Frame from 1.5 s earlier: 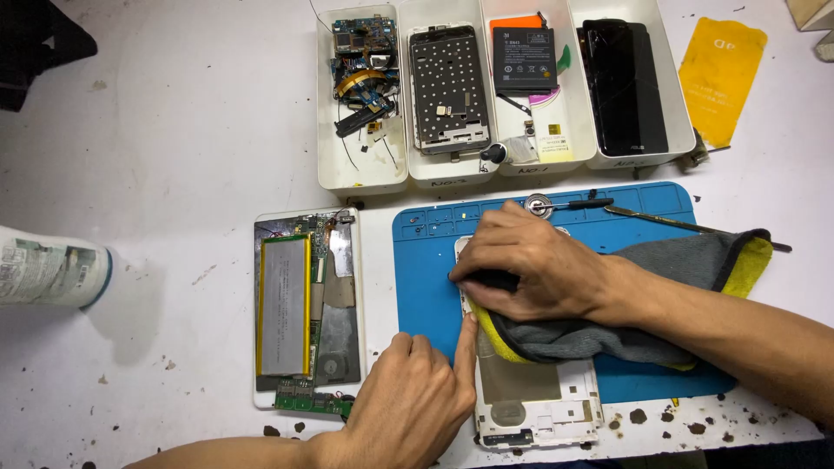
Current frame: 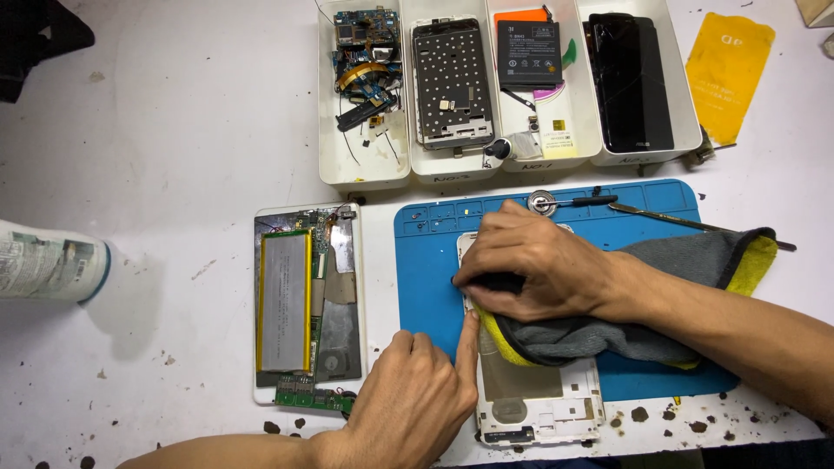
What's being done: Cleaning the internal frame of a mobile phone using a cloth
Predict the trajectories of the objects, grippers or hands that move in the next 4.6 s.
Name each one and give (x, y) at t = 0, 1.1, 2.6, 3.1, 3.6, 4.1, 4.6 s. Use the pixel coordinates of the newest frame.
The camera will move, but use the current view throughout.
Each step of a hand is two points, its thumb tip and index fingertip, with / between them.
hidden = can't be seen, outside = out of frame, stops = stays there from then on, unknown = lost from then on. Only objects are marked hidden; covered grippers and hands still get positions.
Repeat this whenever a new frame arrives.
right hand: (462, 292)/(456, 287) (460, 246)/(460, 238) (460, 269)/(456, 260) (457, 256)/(457, 244) (461, 244)/(463, 235) (474, 236)/(477, 231) (461, 245)/(466, 235)

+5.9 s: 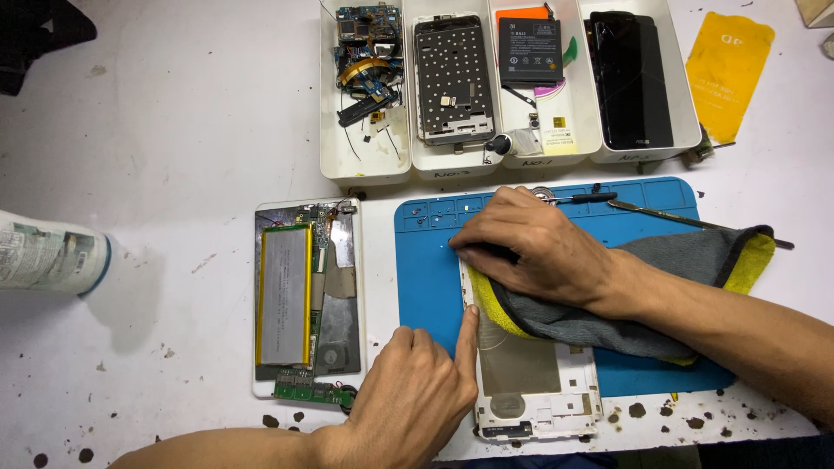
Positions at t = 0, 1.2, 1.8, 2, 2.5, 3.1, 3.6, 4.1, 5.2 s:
right hand: (460, 258)/(452, 244) (461, 286)/(454, 281) (461, 288)/(455, 283) (458, 267)/(454, 259) (460, 258)/(456, 251) (460, 262)/(456, 252) (461, 267)/(455, 257) (462, 266)/(456, 259) (460, 256)/(458, 246)

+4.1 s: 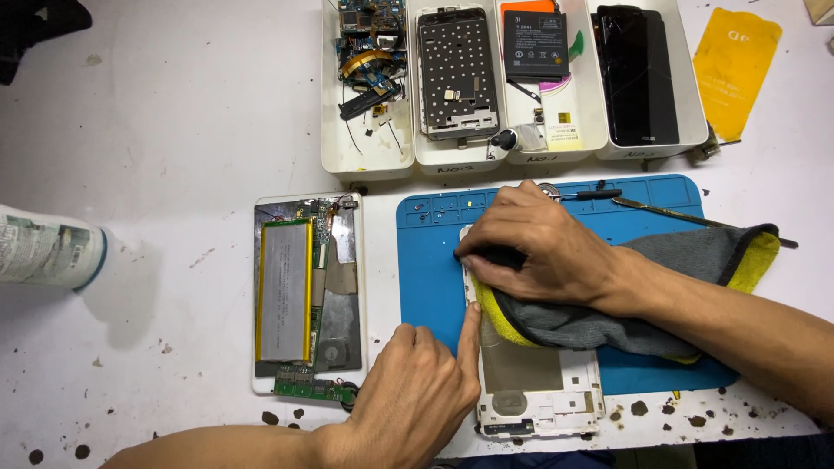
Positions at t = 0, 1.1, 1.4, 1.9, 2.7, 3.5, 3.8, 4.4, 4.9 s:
grey and yellow microfiber cloth: (628, 301) (628, 299) (628, 301) (628, 303) (654, 291) outside (720, 384) (681, 366) (681, 364)
left hand: (440, 359)/(485, 304) (443, 360)/(484, 303) (444, 361)/(484, 305) (450, 363)/(482, 305) (442, 359)/(478, 304) (442, 356)/(476, 296) (487, 424)/(493, 357) (524, 437)/(496, 370) (522, 436)/(495, 368)
right hand: (464, 263)/(458, 255) (463, 252)/(461, 242) (461, 268)/(460, 260) (460, 279)/(456, 271) (664, 206)/(639, 203) outside (537, 281)/(523, 265) (471, 297)/(457, 289) (467, 291)/(456, 282)

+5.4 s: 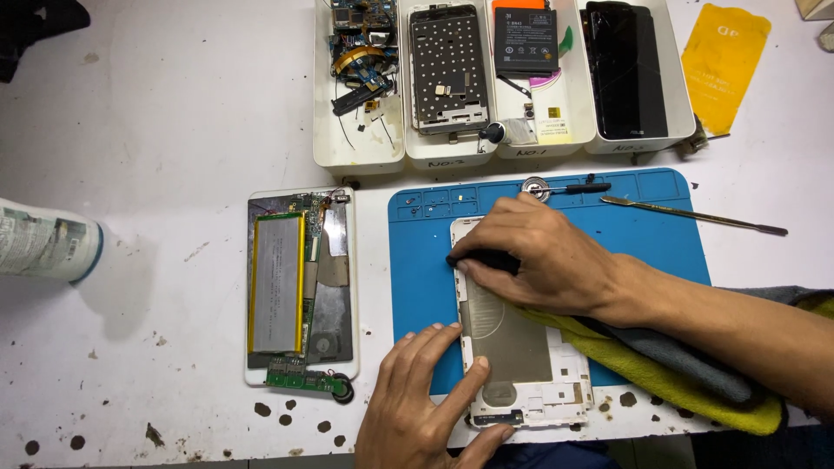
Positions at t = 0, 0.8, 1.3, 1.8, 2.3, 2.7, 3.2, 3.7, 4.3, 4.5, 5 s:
right hand: (460, 267)/(451, 261) (464, 281)/(457, 274) (464, 273)/(456, 268) (456, 285)/(448, 274) (457, 303)/(448, 298) (458, 283)/(449, 274) (456, 263)/(450, 255) (456, 261)/(450, 255) (456, 269)/(448, 261) (459, 312)/(453, 309) (463, 297)/(452, 295)

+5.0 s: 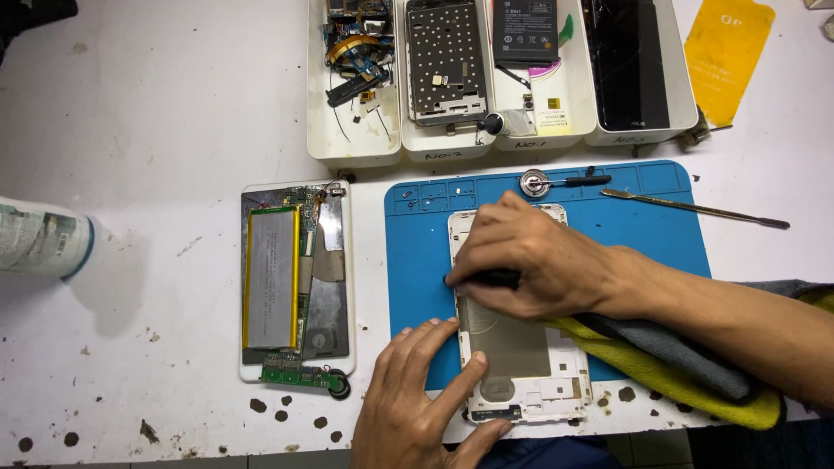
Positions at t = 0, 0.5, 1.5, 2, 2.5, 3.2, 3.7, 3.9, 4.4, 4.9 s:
right hand: (462, 292)/(451, 290) (458, 297)/(451, 292) (458, 314)/(449, 312) (454, 249)/(450, 242) (453, 282)/(449, 275) (454, 264)/(448, 257) (458, 308)/(453, 308) (456, 255)/(450, 250) (457, 270)/(453, 261) (460, 292)/(458, 290)

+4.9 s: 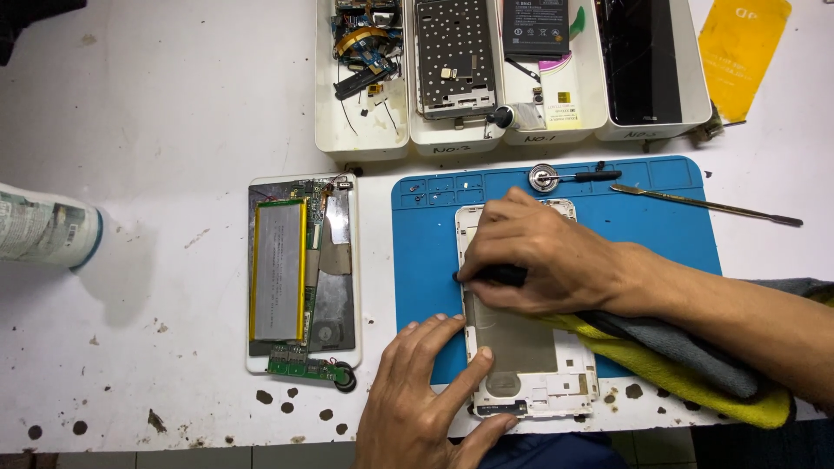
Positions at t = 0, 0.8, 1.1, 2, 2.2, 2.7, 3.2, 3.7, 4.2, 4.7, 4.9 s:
right hand: (466, 287)/(464, 285) (467, 253)/(464, 243) (466, 295)/(460, 290) (463, 245)/(462, 237) (468, 308)/(466, 310) (466, 234)/(464, 220) (467, 236)/(463, 227) (466, 227)/(462, 218) (464, 247)/(460, 240) (464, 248)/(459, 241) (467, 292)/(460, 288)

